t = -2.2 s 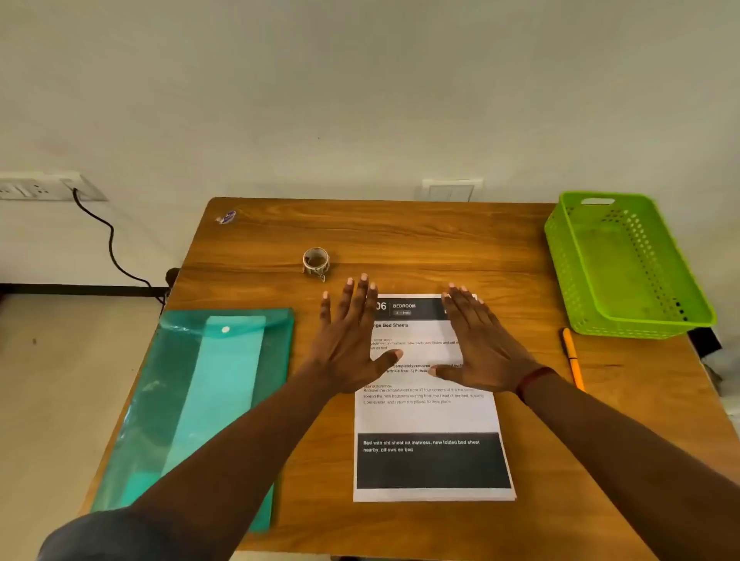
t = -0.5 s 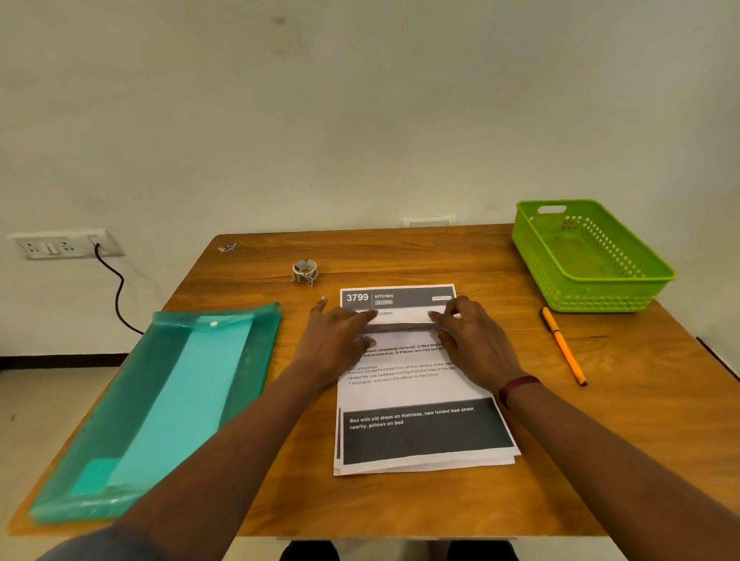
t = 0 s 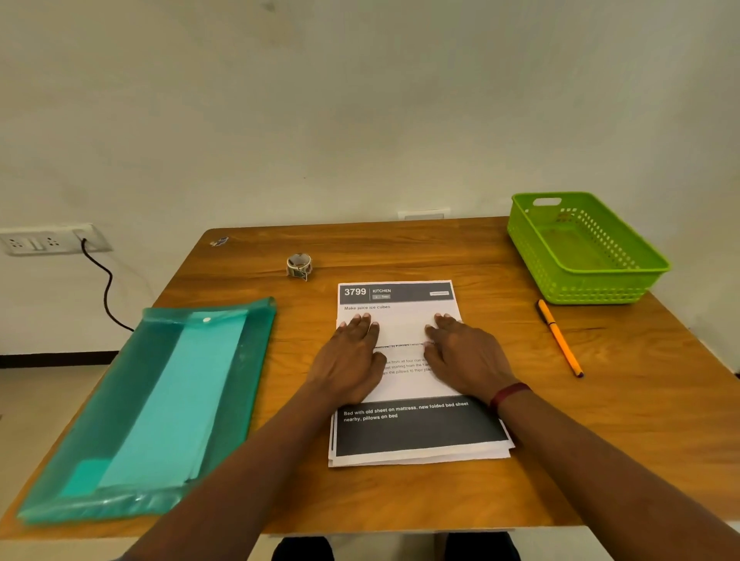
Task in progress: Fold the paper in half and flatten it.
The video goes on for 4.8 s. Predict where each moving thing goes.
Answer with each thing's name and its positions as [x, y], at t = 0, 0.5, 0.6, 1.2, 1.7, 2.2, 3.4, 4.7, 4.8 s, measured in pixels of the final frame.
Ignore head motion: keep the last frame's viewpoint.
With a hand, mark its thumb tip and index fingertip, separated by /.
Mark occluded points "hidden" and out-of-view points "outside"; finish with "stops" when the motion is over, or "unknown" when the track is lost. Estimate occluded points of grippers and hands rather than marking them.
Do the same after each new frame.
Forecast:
left hand: [380, 347]/[375, 317] [385, 348]/[380, 317] [383, 349]/[375, 315] [378, 341]/[362, 310] [378, 341]/[369, 309] [380, 340]/[372, 308] [364, 341]/[365, 328] [393, 396]/[388, 351] [391, 396]/[383, 349]
right hand: [430, 342]/[430, 332] [389, 350]/[393, 317] [391, 351]/[396, 317] [410, 349]/[422, 311] [413, 348]/[423, 314] [425, 337]/[425, 322] [435, 335]/[430, 323] [404, 401]/[401, 350] [410, 399]/[408, 348]

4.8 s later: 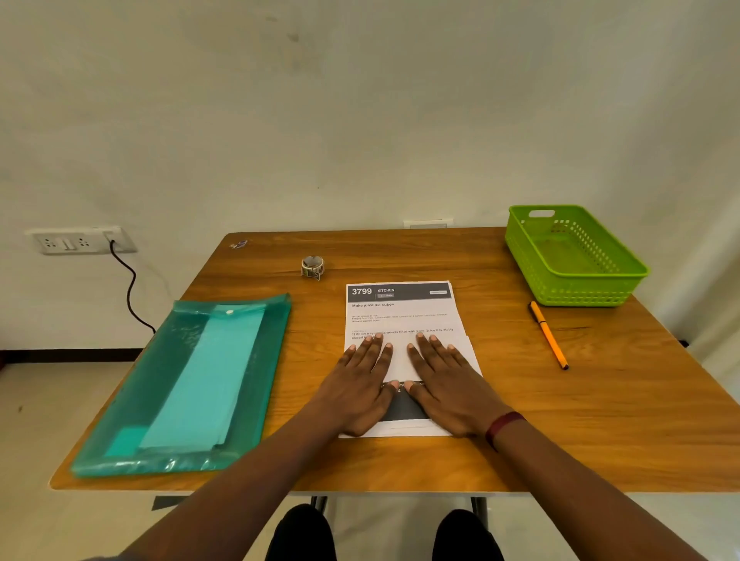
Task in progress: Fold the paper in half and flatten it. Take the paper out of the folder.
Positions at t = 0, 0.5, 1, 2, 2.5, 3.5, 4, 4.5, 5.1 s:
printed paper sheet: [400, 372] [409, 374] [412, 368] [408, 378] [397, 380] [376, 356] stops
left hand: [395, 381]/[388, 340] [385, 371]/[378, 333] [389, 367]/[388, 322] [396, 400]/[389, 355] [394, 395]/[391, 353] [355, 356]/[345, 316] [208, 337]/[193, 313] [187, 346]/[166, 331] [185, 348]/[163, 334]
right hand: [411, 381]/[411, 339] [434, 369]/[436, 337] [435, 364]/[436, 322] [420, 400]/[424, 353] [399, 398]/[408, 351] [382, 371]/[393, 322] [265, 352]/[269, 321] [235, 333]/[242, 333] [227, 313]/[222, 306]

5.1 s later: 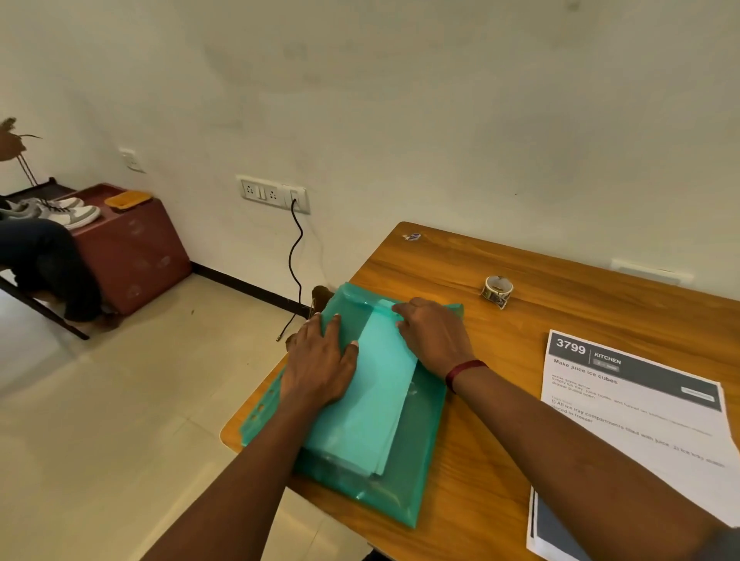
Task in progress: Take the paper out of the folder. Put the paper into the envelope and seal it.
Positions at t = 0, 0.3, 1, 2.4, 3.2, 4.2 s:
white envelope: [372, 387] [372, 387] [372, 387] [396, 319] [442, 248] [716, 467]
left hand: [353, 340]/[334, 315] [352, 337]/[333, 315] [352, 335]/[337, 311] [352, 335]/[337, 310] [381, 286]/[356, 242] [612, 470]/[613, 353]
right hand: [401, 316]/[396, 305] [403, 309]/[408, 313] [411, 302]/[416, 304] [441, 249]/[427, 230] [511, 173]/[505, 168] outside

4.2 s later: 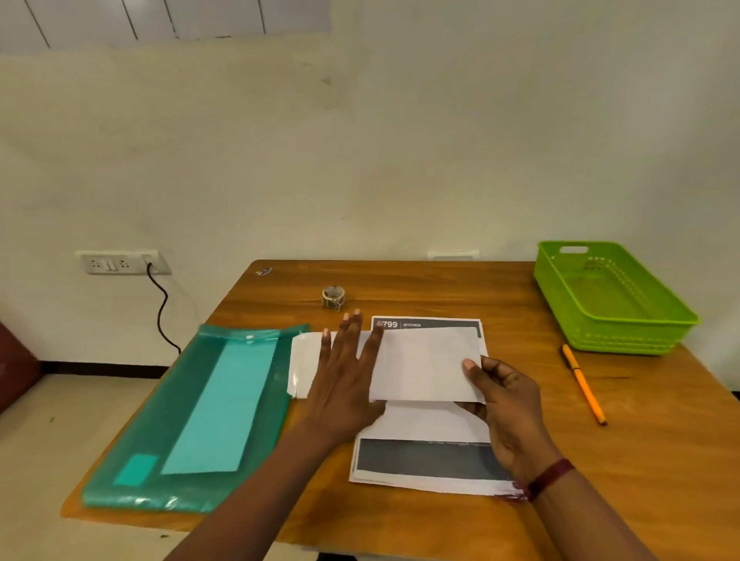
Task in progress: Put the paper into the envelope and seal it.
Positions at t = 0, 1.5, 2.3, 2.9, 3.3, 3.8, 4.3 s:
white envelope: [399, 364] [367, 348] [377, 338] [361, 331] [354, 356] [335, 353] [332, 357]
left hand: [400, 400]/[374, 317] [352, 348]/[368, 300] [401, 364]/[371, 290] [353, 370]/[352, 294] [339, 384]/[340, 315] [321, 385]/[320, 320] [319, 387]/[317, 324]
right hand: [468, 363]/[468, 358] [445, 347]/[441, 341] [404, 335]/[407, 343] [439, 325]/[437, 331] [461, 350]/[462, 349] [461, 352]/[462, 330] [424, 394]/[430, 364]

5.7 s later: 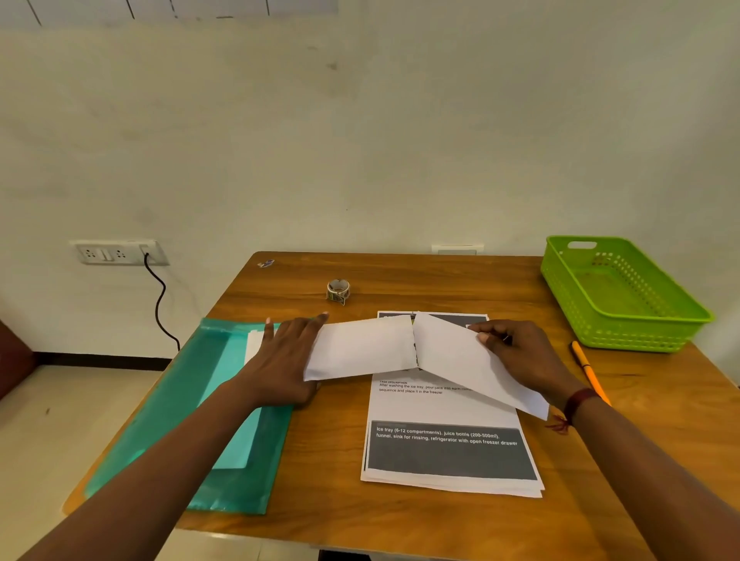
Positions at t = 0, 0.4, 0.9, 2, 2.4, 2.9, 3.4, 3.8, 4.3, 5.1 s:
printed paper sheet: [474, 363] [478, 366] [456, 361] [510, 351] hidden hidden hidden hidden hidden hidden
white envelope: [340, 349] [344, 353] [362, 361] [415, 346] [452, 346] [448, 321] [435, 282] [418, 323] [436, 335] [439, 342]
left hand: [324, 386]/[325, 313] [322, 390]/[328, 314] [342, 394]/[346, 318] [401, 382]/[402, 307] [432, 377]/[440, 306] [442, 361]/[421, 292] [451, 299]/[388, 254] [418, 246]/[400, 222] [429, 231]/[428, 238] [401, 240]/[414, 246]
right hand: [482, 335]/[472, 327] [477, 337]/[467, 334] [463, 322]/[458, 309] [528, 347]/[507, 343] [558, 353]/[529, 351] [512, 317]/[550, 293] [468, 250]/[504, 210] [441, 254]/[450, 224] [455, 239]/[459, 233] [474, 251]/[486, 223]

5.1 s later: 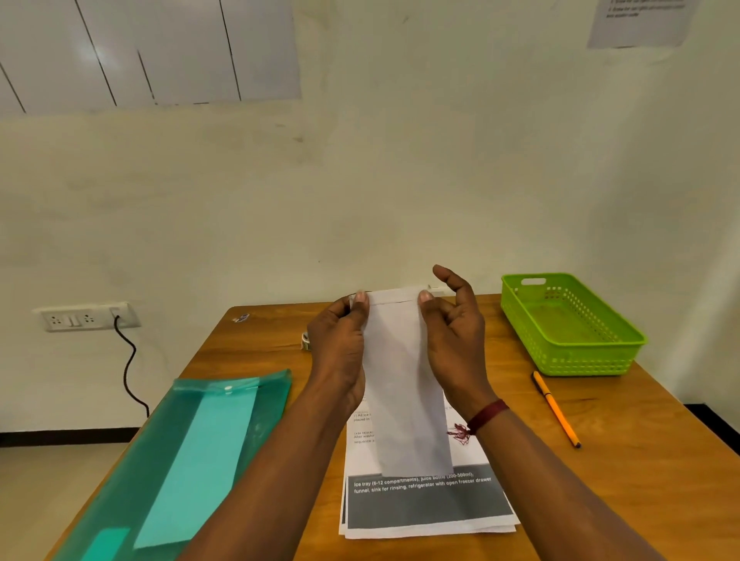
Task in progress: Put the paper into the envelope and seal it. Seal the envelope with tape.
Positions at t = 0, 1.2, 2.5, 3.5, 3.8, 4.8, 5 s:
white envelope: [402, 382] [406, 412] [397, 425] [399, 433] [400, 430] [343, 433] [343, 433]
small tape roll: [306, 340] [306, 340] [306, 340] [315, 338] [316, 341] [411, 409] [412, 415]
left hand: [362, 291]/[373, 296] [313, 403]/[327, 399] [390, 442]/[387, 405] [311, 352]/[310, 333] [314, 348]/[316, 329] [418, 415]/[414, 415] [419, 421]/[415, 424]
right hand: [425, 297]/[434, 272] [435, 432]/[427, 415] [407, 443]/[405, 405] [437, 433]/[441, 425] [437, 417]/[439, 427] [430, 425]/[428, 399] [433, 424]/[427, 412]

